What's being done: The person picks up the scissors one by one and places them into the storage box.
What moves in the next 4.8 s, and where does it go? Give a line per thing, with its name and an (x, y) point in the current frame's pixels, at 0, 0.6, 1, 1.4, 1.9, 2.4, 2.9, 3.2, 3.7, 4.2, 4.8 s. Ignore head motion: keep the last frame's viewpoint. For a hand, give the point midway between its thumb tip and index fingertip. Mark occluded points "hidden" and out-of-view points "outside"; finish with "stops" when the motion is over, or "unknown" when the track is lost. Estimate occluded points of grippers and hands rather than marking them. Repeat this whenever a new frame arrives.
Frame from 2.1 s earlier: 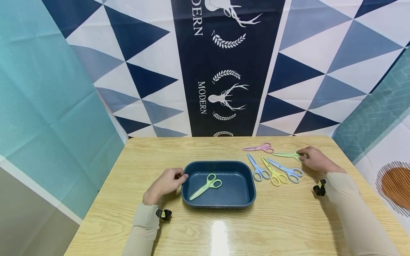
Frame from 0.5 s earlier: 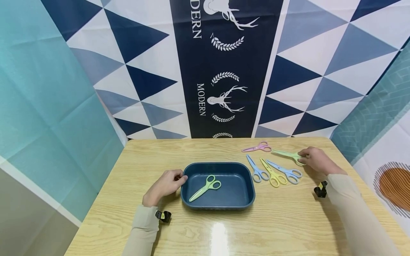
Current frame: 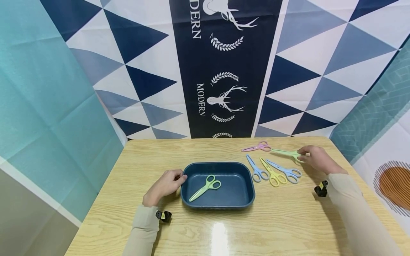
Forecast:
light green scissors: (289, 154) (287, 151) (284, 148) (281, 147) (278, 146) (275, 145) (272, 144) (270, 145) (266, 146) (264, 146) (260, 149)
right hand: (304, 156) (301, 153) (298, 151) (295, 150) (293, 150) (290, 149) (287, 148) (285, 148) (281, 150) (279, 150) (277, 153)

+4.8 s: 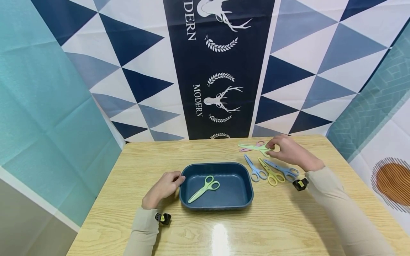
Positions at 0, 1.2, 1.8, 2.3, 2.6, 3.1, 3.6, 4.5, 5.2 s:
light green scissors: (258, 148) (251, 152) (247, 153) (242, 153) (240, 154) (237, 154) (231, 156) (221, 159) (215, 164)
right hand: (274, 152) (268, 155) (263, 156) (258, 155) (256, 156) (252, 156) (246, 156) (236, 157) (229, 161)

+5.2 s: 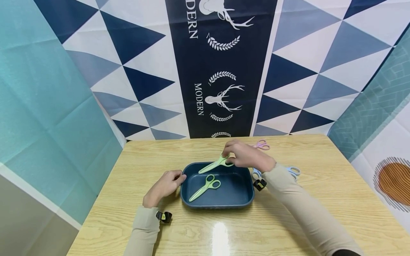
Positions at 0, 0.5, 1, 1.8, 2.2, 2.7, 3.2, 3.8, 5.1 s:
light green scissors: (217, 164) (213, 167) (210, 172) (206, 177) (205, 179) (206, 183) (205, 188) stops
right hand: (231, 160) (227, 163) (224, 167) (218, 171) (217, 172) (217, 176) (216, 180) (216, 183) (214, 178)

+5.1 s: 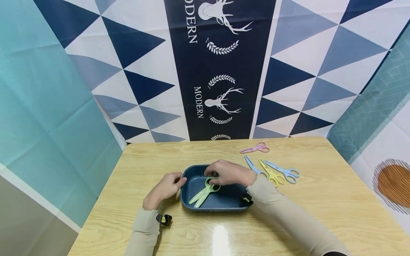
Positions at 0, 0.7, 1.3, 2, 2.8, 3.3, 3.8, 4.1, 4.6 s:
right hand: (213, 180) (217, 167) (232, 155) (250, 149) (261, 147) (268, 149) (276, 150) (281, 154) (288, 157)

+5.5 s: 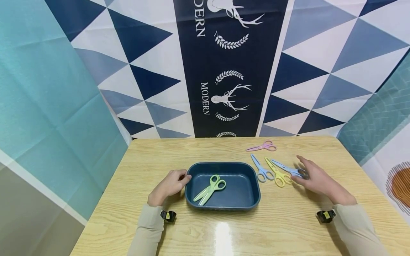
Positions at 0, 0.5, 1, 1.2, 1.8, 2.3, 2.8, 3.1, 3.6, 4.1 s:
right hand: (300, 167) (304, 170) (305, 172) (305, 173) (308, 175) (310, 175) (310, 175) (310, 176) (312, 176) (312, 172)

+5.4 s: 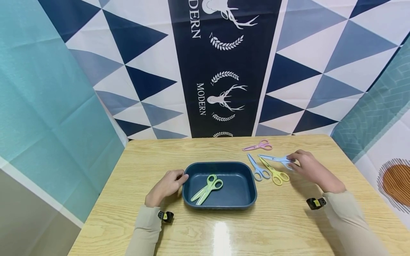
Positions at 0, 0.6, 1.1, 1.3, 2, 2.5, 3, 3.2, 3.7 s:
light blue scissors: (279, 159) (273, 156) (269, 155) (267, 155) (263, 154) (259, 153) (255, 152) (252, 151) (246, 151)
right hand: (294, 162) (288, 158) (284, 157) (283, 157) (278, 156) (275, 155) (271, 154) (268, 153) (262, 151)

